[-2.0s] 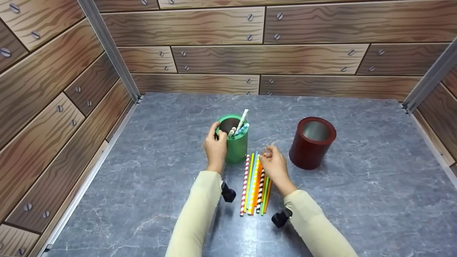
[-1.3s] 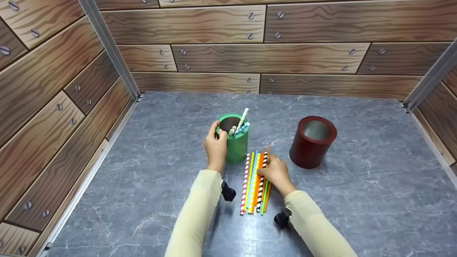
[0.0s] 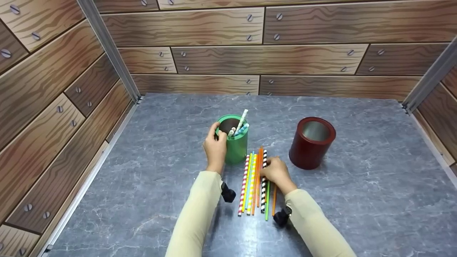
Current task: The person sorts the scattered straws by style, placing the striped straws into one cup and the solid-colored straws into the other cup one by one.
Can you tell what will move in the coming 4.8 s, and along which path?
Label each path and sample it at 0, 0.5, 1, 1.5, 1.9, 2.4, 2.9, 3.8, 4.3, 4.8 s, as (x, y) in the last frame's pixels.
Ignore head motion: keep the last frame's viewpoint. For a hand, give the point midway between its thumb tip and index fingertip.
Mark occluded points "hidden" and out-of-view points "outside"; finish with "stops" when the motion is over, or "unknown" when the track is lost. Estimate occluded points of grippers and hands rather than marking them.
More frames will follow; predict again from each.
black and white striped straw: (264, 181) (264, 178) (261, 172) (260, 158) (259, 143) (265, 129) (266, 123) (247, 129) (242, 133) (231, 133)
right hand: (269, 171) (271, 165) (269, 158) (269, 146) (270, 134) (277, 128) (279, 126) (258, 132) (255, 136) (256, 139)

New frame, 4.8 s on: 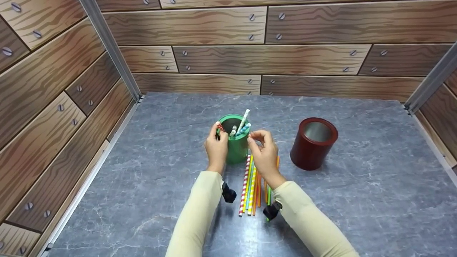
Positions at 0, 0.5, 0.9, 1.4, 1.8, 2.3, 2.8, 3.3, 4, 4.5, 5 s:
yellow and white striped straw: (253, 185) (253, 185) (253, 185) (253, 185) (253, 185) (253, 184) (256, 183) (255, 180) (255, 170) (259, 154) (267, 136)
right hand: (257, 139) (263, 146) (260, 160) (259, 170) (258, 175) (260, 177) (261, 172) (262, 169) (264, 159) (269, 145) (278, 131)

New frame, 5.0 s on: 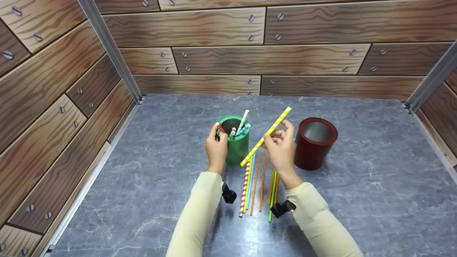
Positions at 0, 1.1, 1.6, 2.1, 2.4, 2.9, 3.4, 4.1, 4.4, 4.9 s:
yellow and white striped straw: (266, 136) (261, 124) (245, 131) (228, 132) stops
right hand: (277, 131) (271, 127) (262, 132) (261, 137) unknown

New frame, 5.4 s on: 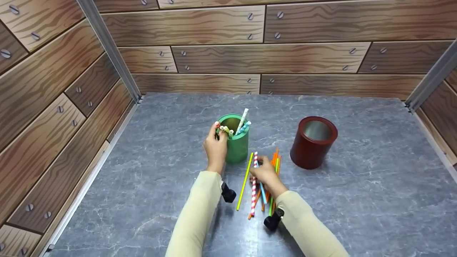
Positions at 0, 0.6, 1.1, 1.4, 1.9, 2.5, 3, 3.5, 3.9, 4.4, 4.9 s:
red and white striped straw: (254, 184) (260, 180) (261, 178) (261, 178) (261, 177) (262, 176) (264, 176) (262, 171) (263, 161) (263, 149) (264, 128)
solid blue straw: (261, 183) (264, 183) (265, 180) (264, 178) (266, 176) (268, 187) (280, 191) stops
right hand: (260, 168) (262, 166) (263, 163) (262, 163) (261, 163) (261, 162) (261, 162) (265, 156) (268, 147) (269, 136) (275, 120)

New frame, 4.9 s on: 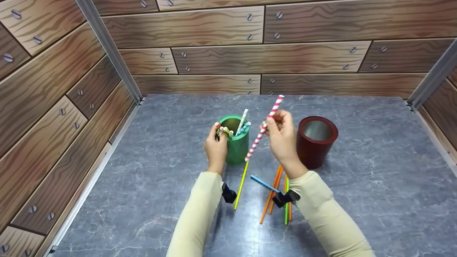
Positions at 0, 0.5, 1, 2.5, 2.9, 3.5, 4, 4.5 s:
red and white striped straw: (264, 128) (265, 119) (247, 127) (236, 129) stops
left hand: (227, 131) (228, 131) (228, 131) (228, 131) (219, 132) (226, 164) (246, 176) (254, 177)
right hand: (275, 121) (278, 119) (260, 129) (285, 129) (312, 126) (334, 129) (330, 133) (331, 134)

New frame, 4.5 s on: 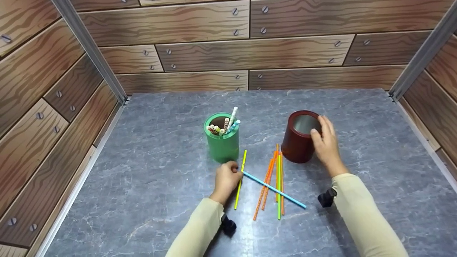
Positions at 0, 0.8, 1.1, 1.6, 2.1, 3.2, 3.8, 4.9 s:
solid yellow straw: (241, 179) (244, 180) (243, 179) (252, 170) (264, 151) (279, 104) (291, 116) (296, 127)
left hand: (245, 173) (251, 173) (251, 170) (257, 159) (268, 141) (282, 103) (293, 115) (276, 146)

